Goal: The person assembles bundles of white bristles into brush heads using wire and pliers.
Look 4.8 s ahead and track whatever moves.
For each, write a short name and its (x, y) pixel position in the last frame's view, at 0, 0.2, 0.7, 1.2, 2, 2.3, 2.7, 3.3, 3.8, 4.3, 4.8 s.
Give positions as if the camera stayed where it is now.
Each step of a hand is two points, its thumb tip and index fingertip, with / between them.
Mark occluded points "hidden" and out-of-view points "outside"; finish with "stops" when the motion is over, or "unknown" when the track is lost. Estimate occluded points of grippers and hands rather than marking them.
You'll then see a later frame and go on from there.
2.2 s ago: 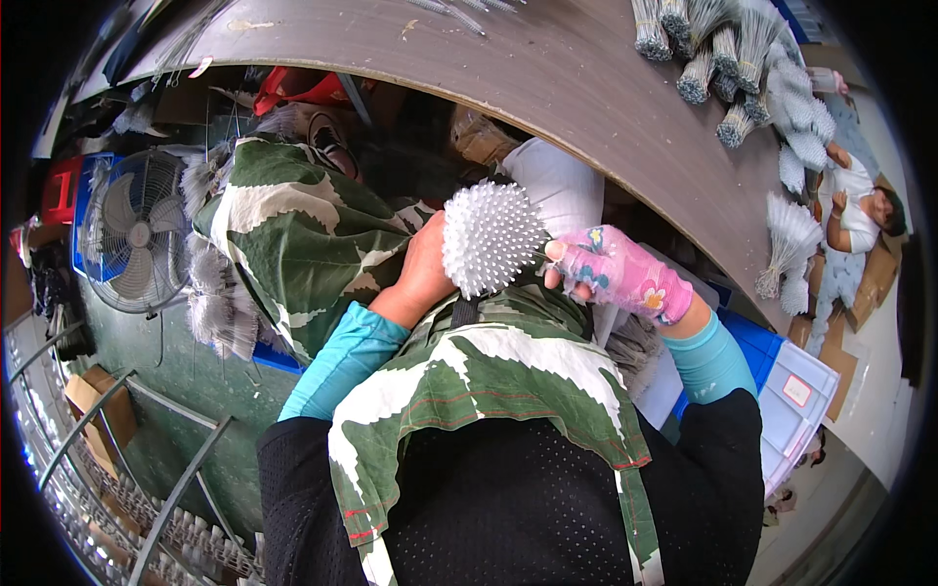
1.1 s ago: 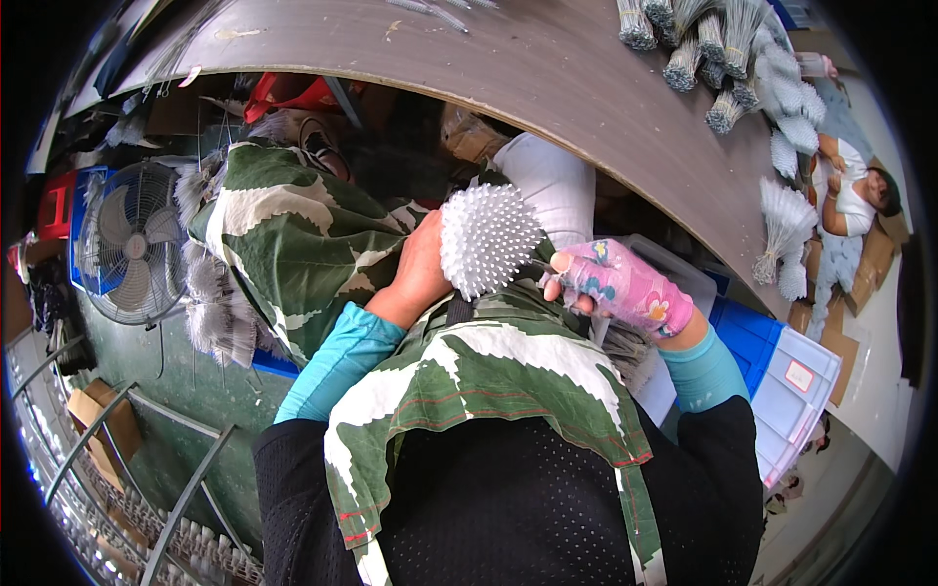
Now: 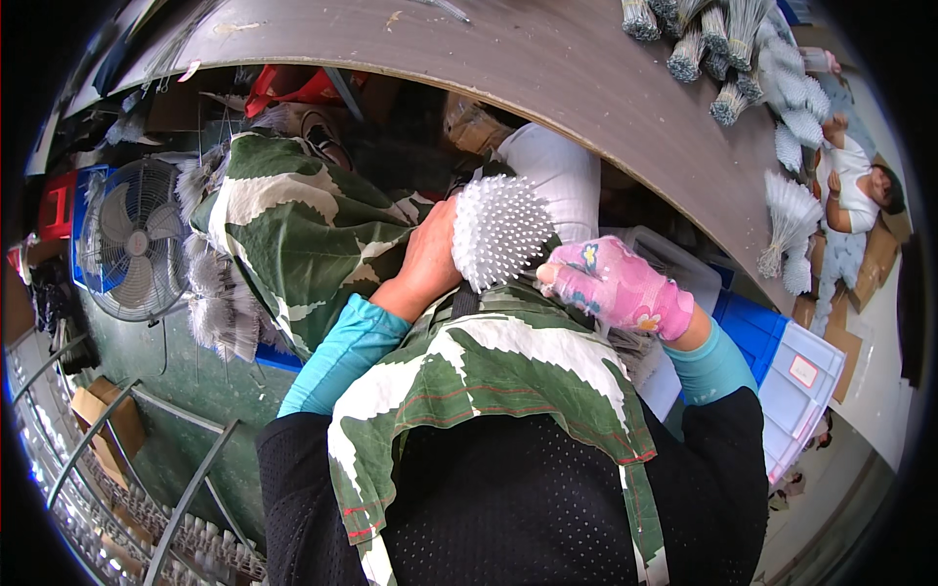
bundle of white wire brushes: (500, 231) (499, 231) (494, 228) (494, 226) (495, 230) (478, 206) (473, 209) (477, 219) (485, 226) (496, 233) (496, 232)
small metal snips: hidden hidden (549, 254) (555, 242) (564, 223) (561, 197) (548, 200) (544, 206) hidden hidden hidden
left hand: (488, 240)/(484, 199) (488, 240)/(485, 200) (490, 238)/(485, 199) (491, 237)/(490, 203) (486, 227)/(477, 191) (478, 224)/(472, 193) (467, 227)/(471, 206) (475, 230)/(478, 202) (478, 236)/(480, 212) (482, 245)/(485, 216) (482, 243)/(483, 216)
right hand: (544, 274)/(555, 291) (543, 276)/(552, 298) (554, 247)/(556, 277) (542, 219)/(563, 252) (576, 212)/(567, 248) (572, 187)/(553, 215) (561, 186)/(553, 218) (554, 199)/(555, 224) (555, 183)/(560, 192) (544, 187)/(570, 191) (545, 190)/(573, 195)

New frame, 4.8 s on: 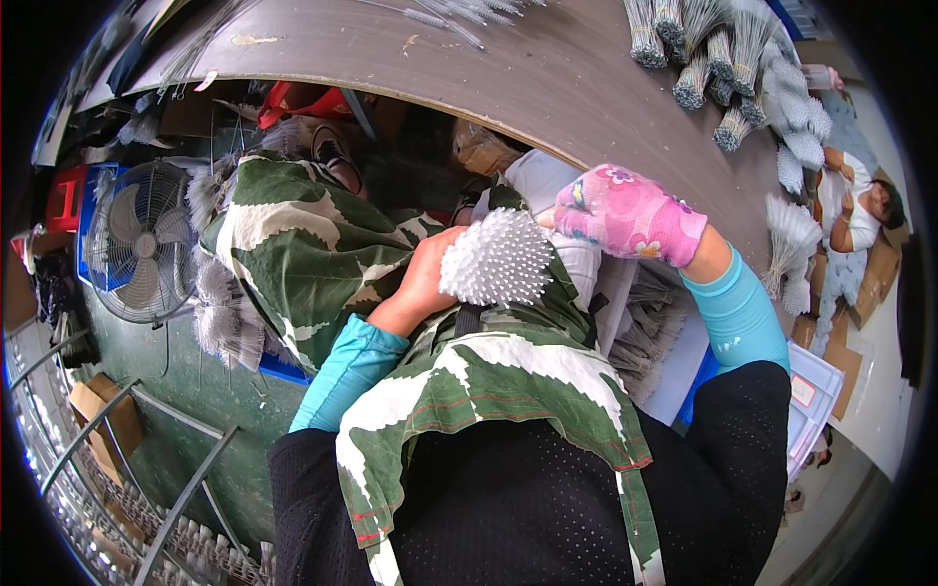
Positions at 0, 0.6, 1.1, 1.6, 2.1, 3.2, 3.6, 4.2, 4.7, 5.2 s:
bundle of white wire brushes: (498, 258) (501, 256) (510, 261) (512, 263) (515, 263) (519, 272) (517, 258) (488, 225) (474, 212) (464, 219)
left hand: (484, 269)/(486, 242) (491, 269)/(490, 240) (496, 278)/(492, 234) (494, 278)/(491, 235) (494, 277)/(491, 232) (495, 281)/(494, 240) (494, 273)/(494, 232) (484, 252)/(478, 218) (475, 244)/(473, 210) (488, 260)/(475, 209)
right hand: (546, 222)/(573, 225) (546, 236)/(566, 251) (536, 245)/(570, 262) (549, 244)/(578, 273) (531, 248)/(568, 270) (536, 263)/(574, 279) (534, 246)/(559, 244) (524, 182)/(517, 186) (505, 187)/(499, 188) (496, 195)/(488, 199)

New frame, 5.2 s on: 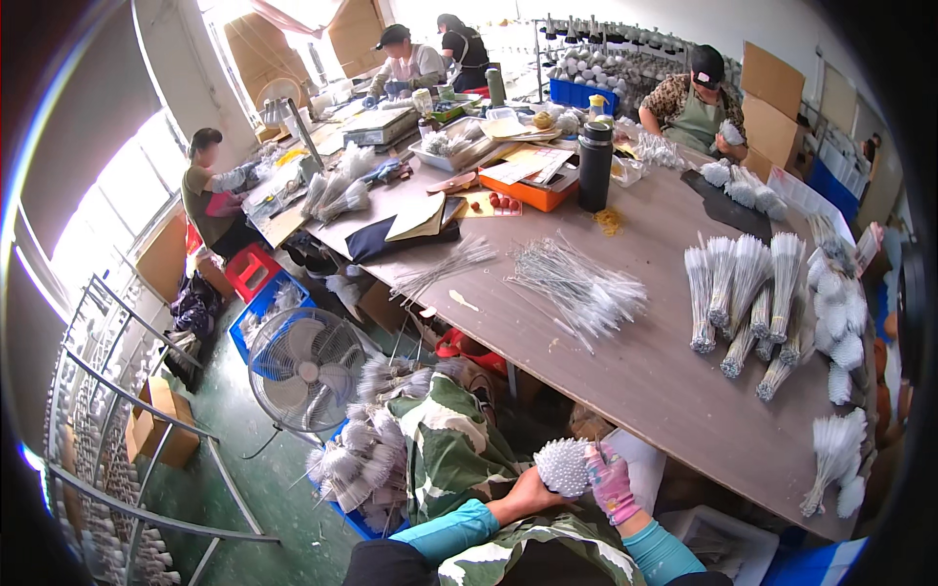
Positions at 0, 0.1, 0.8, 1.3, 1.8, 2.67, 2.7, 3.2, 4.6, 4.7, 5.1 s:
bundle of white wire brushes: (564, 467) (559, 473) (558, 487) (560, 497) (560, 501) (574, 498) (574, 498) (577, 498) (581, 507) stops
small metal snips: (599, 454) (598, 459) hidden hidden (608, 486) hidden hidden hidden hidden hidden (608, 475)
left hand: (573, 498)/(574, 463) (574, 492)/(576, 460) (566, 496)/(574, 468) (567, 500)/(569, 493) (561, 507)/(570, 494) (565, 502)/(572, 483) stops
right hand: (589, 451)/(584, 454) (585, 453)/(580, 454) (576, 471)/(575, 461) (597, 476)/(593, 465) (618, 480)/(610, 496) (599, 483)/(611, 504) (600, 484)/(611, 504) (610, 486)/(615, 508) (609, 470)/(622, 491) stops

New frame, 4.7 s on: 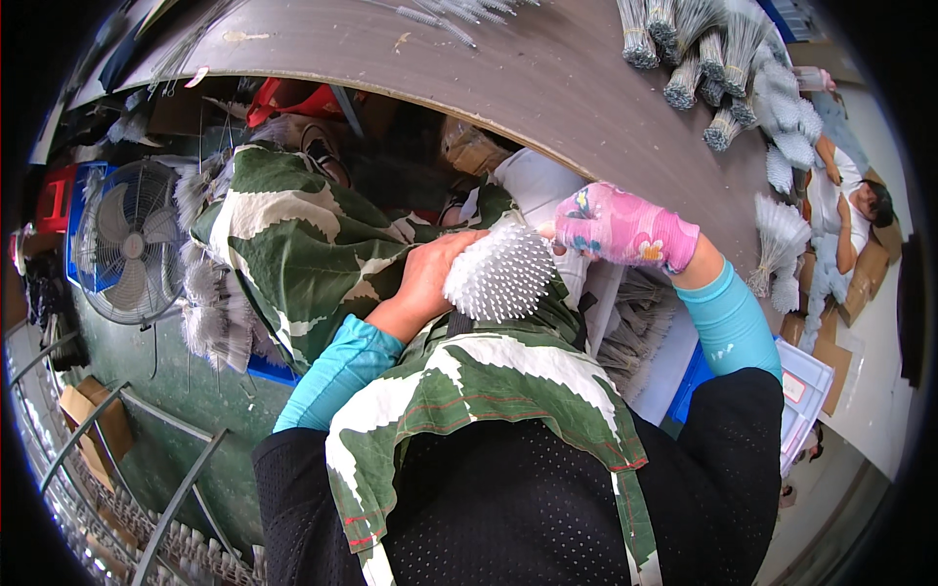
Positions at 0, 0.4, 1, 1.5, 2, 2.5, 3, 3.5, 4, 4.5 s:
bundle of white wire brushes: (501, 271) (501, 272) (477, 243) (468, 235) (458, 225) (464, 224) (473, 223) (481, 222) hidden hidden
right hand: (545, 231)/(567, 255) (553, 233)/(568, 256) (559, 213)/(566, 244) (548, 217)/(546, 249) (534, 206)/(529, 238) (549, 212)/(554, 221) (537, 230)/(559, 219) (535, 236)/(570, 221) (540, 240)/(574, 223) (549, 196)/(569, 202)

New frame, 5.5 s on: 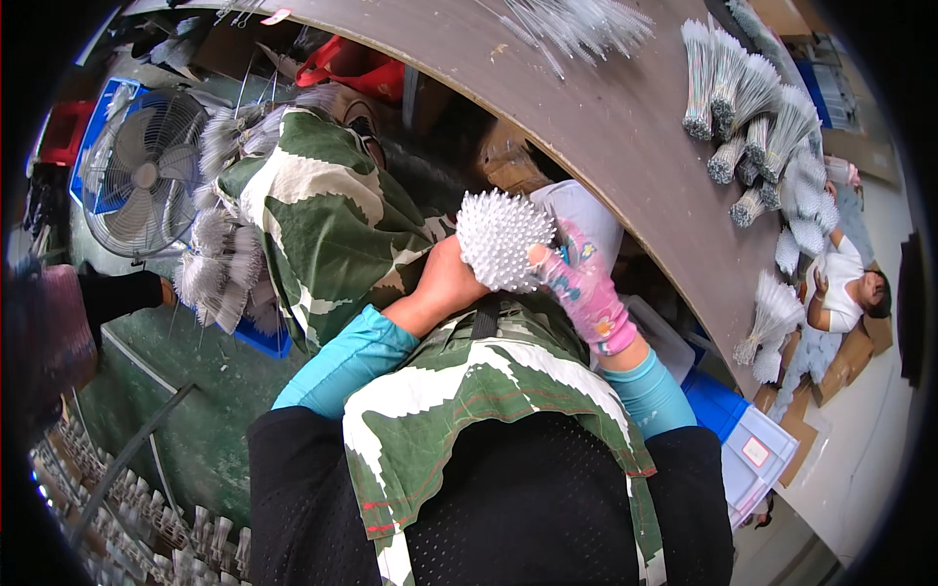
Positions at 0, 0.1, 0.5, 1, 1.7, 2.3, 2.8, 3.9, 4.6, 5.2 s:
bundle of white wire brushes: (504, 240) (507, 237) (512, 241) (520, 237) (516, 251) (558, 236) (520, 223) (475, 255) (472, 252) (499, 251)
small metal snips: (561, 237) (565, 226) (573, 227) (589, 221) (581, 236) hidden hidden (555, 222) (541, 223) (568, 224)
left hand: (514, 269)/(511, 230) (514, 268)/(510, 230) (513, 266)/(516, 235) (511, 262)/(515, 237) (513, 276)/(518, 245) (533, 263)/(532, 230) (514, 249)/(516, 224) (474, 269)/(488, 245) (482, 277)/(509, 233) (514, 272)/(529, 250)
right hand: (530, 253)/(533, 221) (538, 249)/(538, 220) (558, 250)/(551, 224) (586, 233)/(571, 220) (576, 248)/(560, 234) (586, 215)/(580, 204) (531, 206)/(530, 189) (539, 228)/(545, 211) (528, 226)/(528, 215) (557, 207)/(549, 200)

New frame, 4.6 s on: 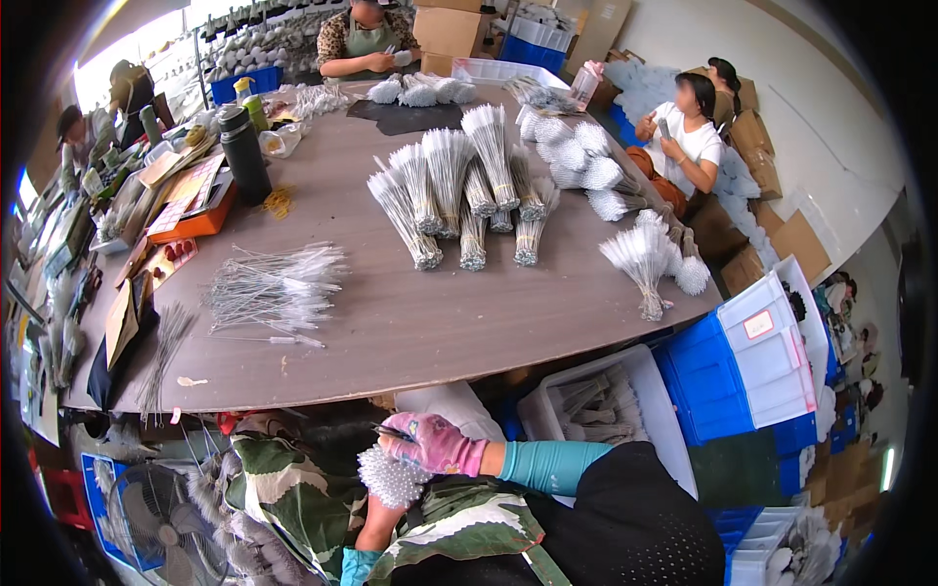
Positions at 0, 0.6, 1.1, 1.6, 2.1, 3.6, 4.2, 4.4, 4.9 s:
bundle of white wire brushes: (393, 473) (403, 461) (406, 461) (404, 459) (400, 454) (391, 449) (292, 439) (207, 466) (175, 508)
small metal snips: (394, 432) (405, 420) (414, 409) (424, 422) (422, 427) (403, 419) (311, 387) (235, 384) (176, 439)
left hand: (416, 481)/(401, 445) (423, 465)/(419, 444) (415, 470)/(402, 448) (413, 468)/(401, 447) (414, 469)/(402, 445) (401, 448)/(396, 424) (347, 451)/(305, 417) (260, 467)/(227, 445) (222, 502)/(191, 481)
right hand: (384, 444)/(387, 433) (386, 421)/(385, 416) (416, 414)/(419, 423) (421, 409)/(436, 434) (421, 425)/(429, 437) (407, 453)/(390, 425) (311, 441)/(281, 387) (234, 435)/(213, 400) (183, 470)/(147, 442)

